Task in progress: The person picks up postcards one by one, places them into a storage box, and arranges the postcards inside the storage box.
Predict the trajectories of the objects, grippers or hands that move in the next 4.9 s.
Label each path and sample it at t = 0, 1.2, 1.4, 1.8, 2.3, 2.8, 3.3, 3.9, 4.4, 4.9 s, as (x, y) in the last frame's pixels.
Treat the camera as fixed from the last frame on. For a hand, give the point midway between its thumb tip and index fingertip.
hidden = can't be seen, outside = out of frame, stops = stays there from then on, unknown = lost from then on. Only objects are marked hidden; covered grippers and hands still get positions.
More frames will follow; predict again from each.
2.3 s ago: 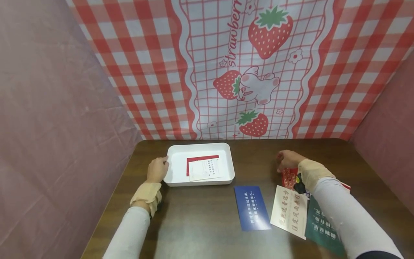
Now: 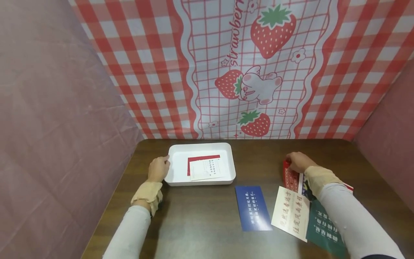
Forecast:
red postcard with gold text: (292, 176) (292, 170) (291, 169) (287, 161) (284, 158) (277, 152) (275, 151) (271, 151) (265, 150) (260, 149)
right hand: (289, 163) (295, 150) (296, 148) (299, 144) (300, 144) (297, 145) (295, 144) (291, 143) (285, 143) (280, 142)

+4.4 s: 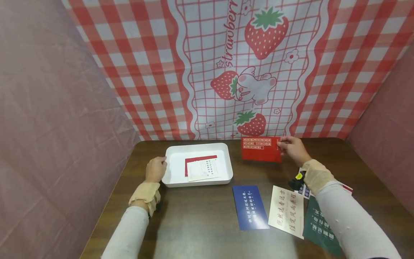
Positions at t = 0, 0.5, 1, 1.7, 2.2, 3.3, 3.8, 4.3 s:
red postcard with gold text: (261, 149) (256, 148) (251, 147) (245, 146) (241, 145) (223, 148) (216, 156) (214, 158)
right hand: (281, 142) (275, 141) (272, 140) (265, 140) (260, 138) (241, 141) (234, 147) (231, 148)

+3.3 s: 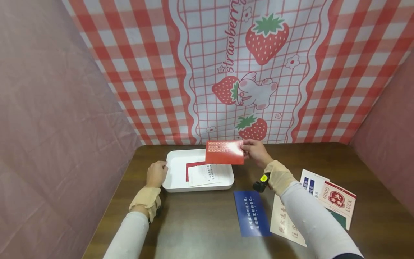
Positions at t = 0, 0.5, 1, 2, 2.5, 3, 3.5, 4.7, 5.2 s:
red postcard with gold text: (224, 153) (217, 160) (215, 162) (200, 171) stops
right hand: (243, 145) (235, 151) (232, 153) (225, 158) (225, 160) (233, 160) (240, 163) (244, 187) (244, 195)

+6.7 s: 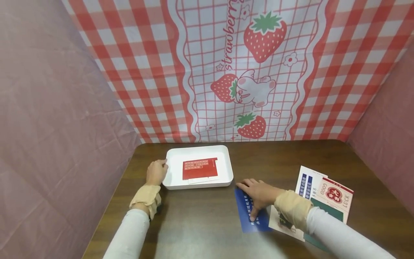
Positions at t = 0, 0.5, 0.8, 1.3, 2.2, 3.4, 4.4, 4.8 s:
blue postcard with white text: (252, 209) (252, 206) (253, 207) (253, 206) (249, 202) (245, 200) (238, 196) (238, 194)
right hand: (246, 199) (245, 194) (247, 191) (248, 186) (251, 179) (251, 177) (250, 173) (250, 172)

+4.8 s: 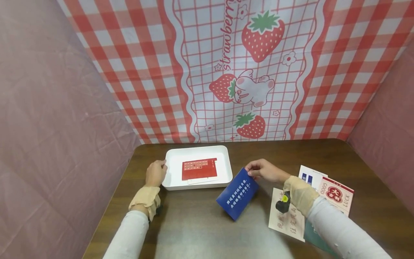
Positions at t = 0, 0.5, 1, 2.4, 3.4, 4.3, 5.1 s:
blue postcard with white text: (237, 194) (235, 190) (230, 185) (225, 162) (217, 160) (206, 167) (204, 171)
right hand: (249, 172) (248, 170) (246, 166) (246, 153) (237, 152) (225, 160) (232, 153)

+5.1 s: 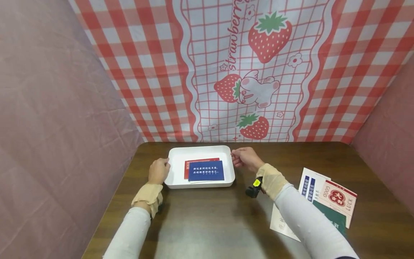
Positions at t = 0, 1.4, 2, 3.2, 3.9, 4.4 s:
right hand: (235, 154) (256, 158) (267, 159) (286, 161) (296, 168) (302, 171)

